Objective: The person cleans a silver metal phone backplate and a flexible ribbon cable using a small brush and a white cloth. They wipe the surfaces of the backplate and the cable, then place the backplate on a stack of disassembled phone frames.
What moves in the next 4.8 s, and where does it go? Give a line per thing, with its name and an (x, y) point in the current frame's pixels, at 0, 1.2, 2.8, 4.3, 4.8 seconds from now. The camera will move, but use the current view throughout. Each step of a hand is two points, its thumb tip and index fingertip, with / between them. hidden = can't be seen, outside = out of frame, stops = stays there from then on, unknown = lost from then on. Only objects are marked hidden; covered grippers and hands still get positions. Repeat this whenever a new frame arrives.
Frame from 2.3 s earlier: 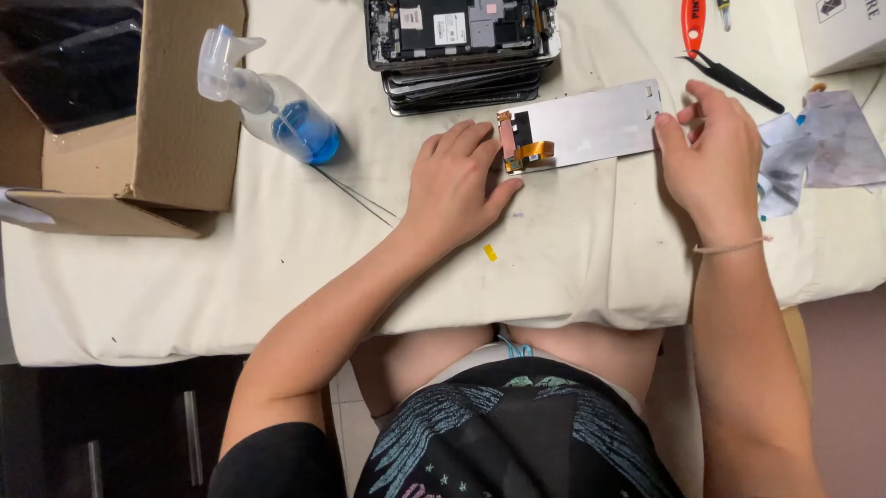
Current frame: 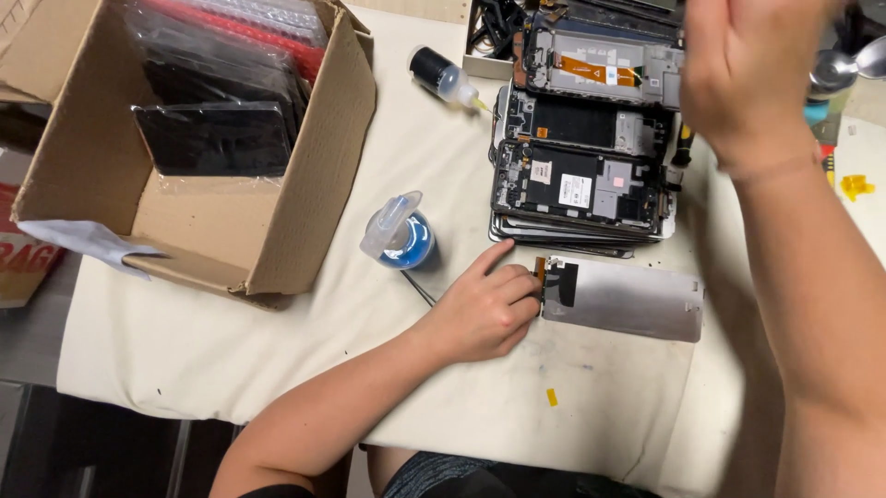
blue double-ended brush: hidden outside hidden (640, 272) (638, 294)
left hand: (532, 310)/(524, 310) (531, 310)/(534, 304) (508, 343)/(546, 314) (499, 343)/(531, 315) (504, 337)/(530, 312)
right hand: outside/(740, 28) outside (819, 160)/(828, 172) (583, 279)/(583, 300) (582, 293)/(575, 298)

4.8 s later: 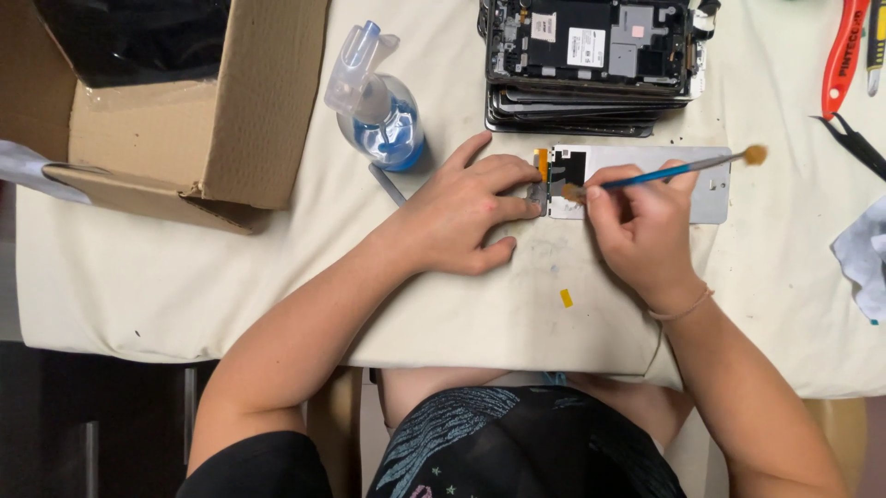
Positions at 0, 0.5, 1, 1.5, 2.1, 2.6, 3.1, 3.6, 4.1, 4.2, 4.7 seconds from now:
blue double-ended brush: (662, 173) (746, 136) (746, 133) (749, 133) (635, 168) (642, 179) (635, 196) (637, 185) (669, 128) (685, 114) (687, 132)
left hand: (510, 242)/(538, 212) (550, 217)/(576, 181) (570, 225)/(569, 212) (490, 149)/(500, 142) (553, 228)/(528, 207) (512, 218)/(510, 206) (520, 241)/(516, 212) (513, 260)/(543, 207) (511, 259)/(532, 212) stops
right hand: (597, 181)/(589, 189) (657, 142)/(651, 143) (655, 143)/(648, 142) (659, 144)/(651, 141) (581, 183)/(576, 190) (578, 187)/(577, 198) (574, 195)/(574, 204) (580, 189)/(580, 198) (620, 140)/(609, 178) (622, 135)/(616, 179) (626, 142)/(613, 172)

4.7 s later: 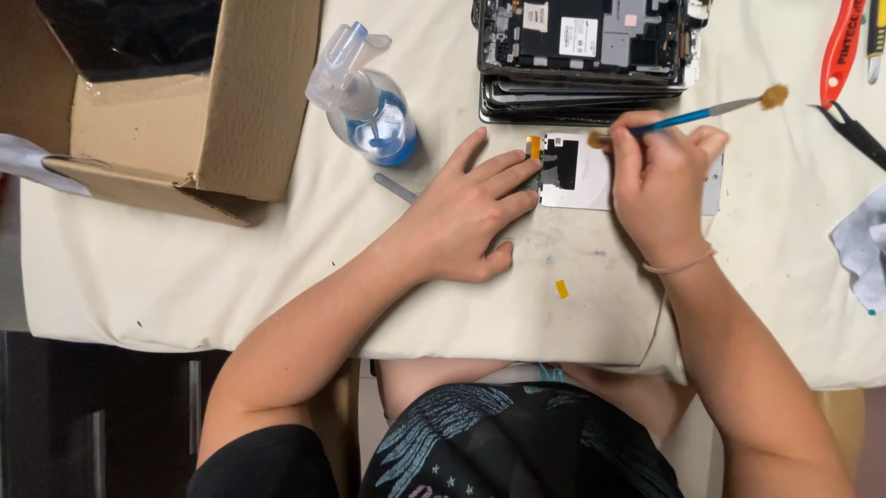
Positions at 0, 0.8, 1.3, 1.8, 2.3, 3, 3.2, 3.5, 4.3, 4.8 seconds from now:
blue double-ended brush: (684, 118) (719, 113) (752, 107) (800, 117) (788, 146) (723, 172) (703, 132) (772, 155) (726, 158) (815, 149)
right hand: (622, 129)/(610, 159) (660, 135)/(643, 163) (693, 135)/(679, 160) (730, 139)/(713, 167) (717, 155)/(704, 190) (662, 189)/(657, 195) (656, 167)/(643, 178) (709, 143)/(682, 161) (668, 165)/(642, 187) (744, 166)/(709, 183)

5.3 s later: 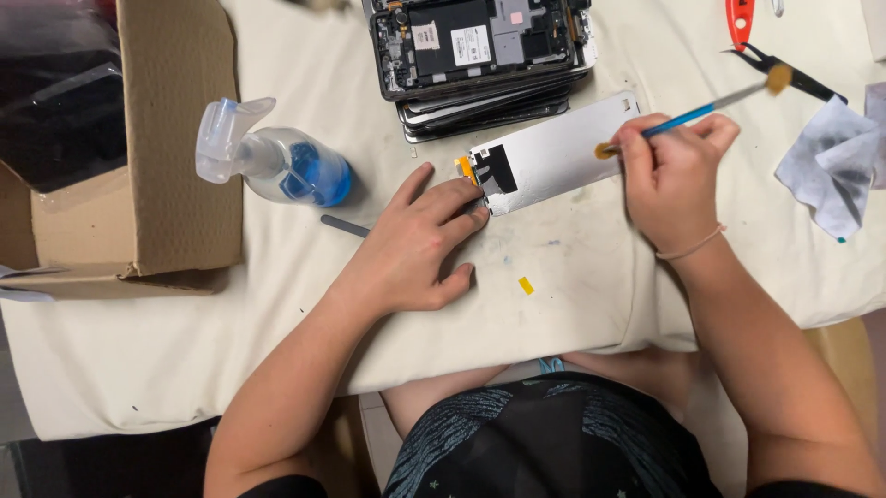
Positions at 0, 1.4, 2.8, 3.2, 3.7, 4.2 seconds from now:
silver phone backplate with ribbon cable: (559, 154) (560, 158) (575, 175) stops
blue double-ended brush: (689, 116) hidden (590, 133) (601, 157) (616, 168) (684, 122)
left hand: (466, 274)/(484, 218) (480, 237)/(477, 214) (500, 287)/(500, 237) stops
right hand: (640, 128)/(624, 161) outside (528, 148)/(529, 169) (540, 166)/(539, 184) (562, 180)/(564, 196) (619, 137)/(596, 167)

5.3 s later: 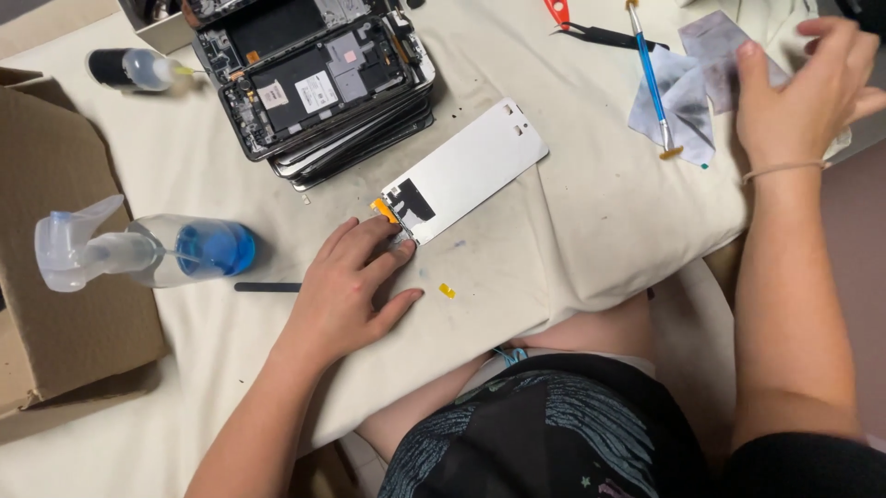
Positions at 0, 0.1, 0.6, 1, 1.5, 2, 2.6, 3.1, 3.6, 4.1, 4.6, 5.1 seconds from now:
silver phone backplate with ribbon cable: (468, 172) (461, 178) (456, 179) (456, 172) (454, 178) (455, 177) (458, 176) (456, 172) (452, 175) (458, 171) (457, 175) (450, 184)
blue double-ended brush: (651, 77) (651, 77) (651, 77) (651, 77) (651, 77) (651, 77) (651, 77) (651, 77) (651, 77) (651, 77) (651, 77) (684, 72)
stained purplish-grey cloth: (723, 58) (716, 67) (485, 128) (452, 177) (476, 120) (517, 124) (448, 138) (404, 196) (417, 183) (426, 207) (588, 228) (693, 165)
left hand: (416, 293)/(408, 249) (416, 293)/(407, 249) (418, 295)/(411, 251) (420, 298)/(409, 253) (419, 303)/(409, 253) (417, 301)/(410, 249) (417, 301)/(409, 249) (414, 299)/(402, 247) (414, 303)/(405, 246) (413, 303)/(399, 251) (411, 303)/(402, 252) (411, 313)/(399, 257)
right hand: (740, 57)/(762, 56) (761, 54)/(778, 57) (489, 183)/(481, 136) (469, 243)/(439, 190) (488, 202)/(453, 148) (521, 209)/(499, 145) (461, 212)/(434, 148) (432, 270)/(388, 213) (439, 267)/(395, 208) (448, 283)/(408, 226) (602, 201)/(594, 207) (692, 67)/(702, 93)

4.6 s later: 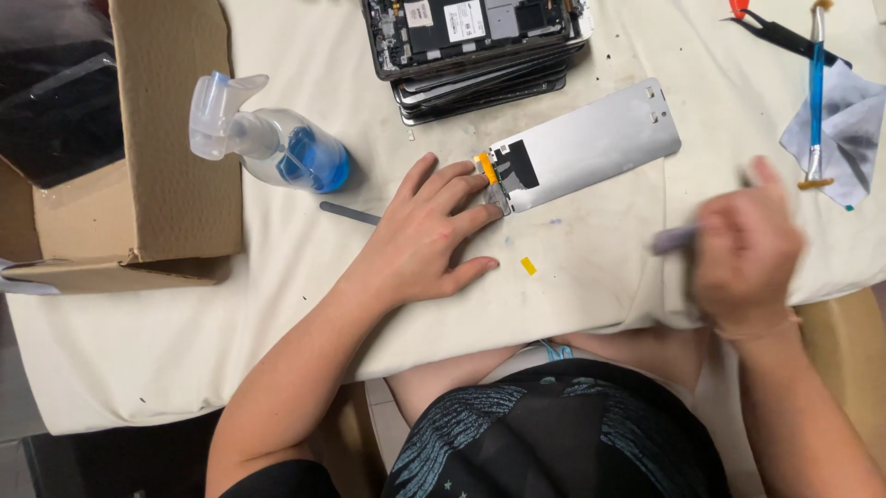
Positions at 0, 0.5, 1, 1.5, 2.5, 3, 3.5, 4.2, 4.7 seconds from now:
blue double-ended brush: (815, 93) (828, 100) (810, 87) (752, 104) (581, 155) (596, 178) (628, 106) (643, 107) (653, 123)
stained purplish-grey cloth: (678, 239) (827, 202) stops
smudged white cloth: (836, 133) (836, 133) (829, 90) (703, 35) stops
right hand: (729, 214)/(712, 218) (846, 96)/(846, 127) (806, 107)/(818, 111) (804, 109)/(799, 109) (533, 150)/(527, 171) (550, 176)/(540, 193) (573, 115)/(560, 141) (605, 103)/(586, 135) (607, 129)/(595, 155)

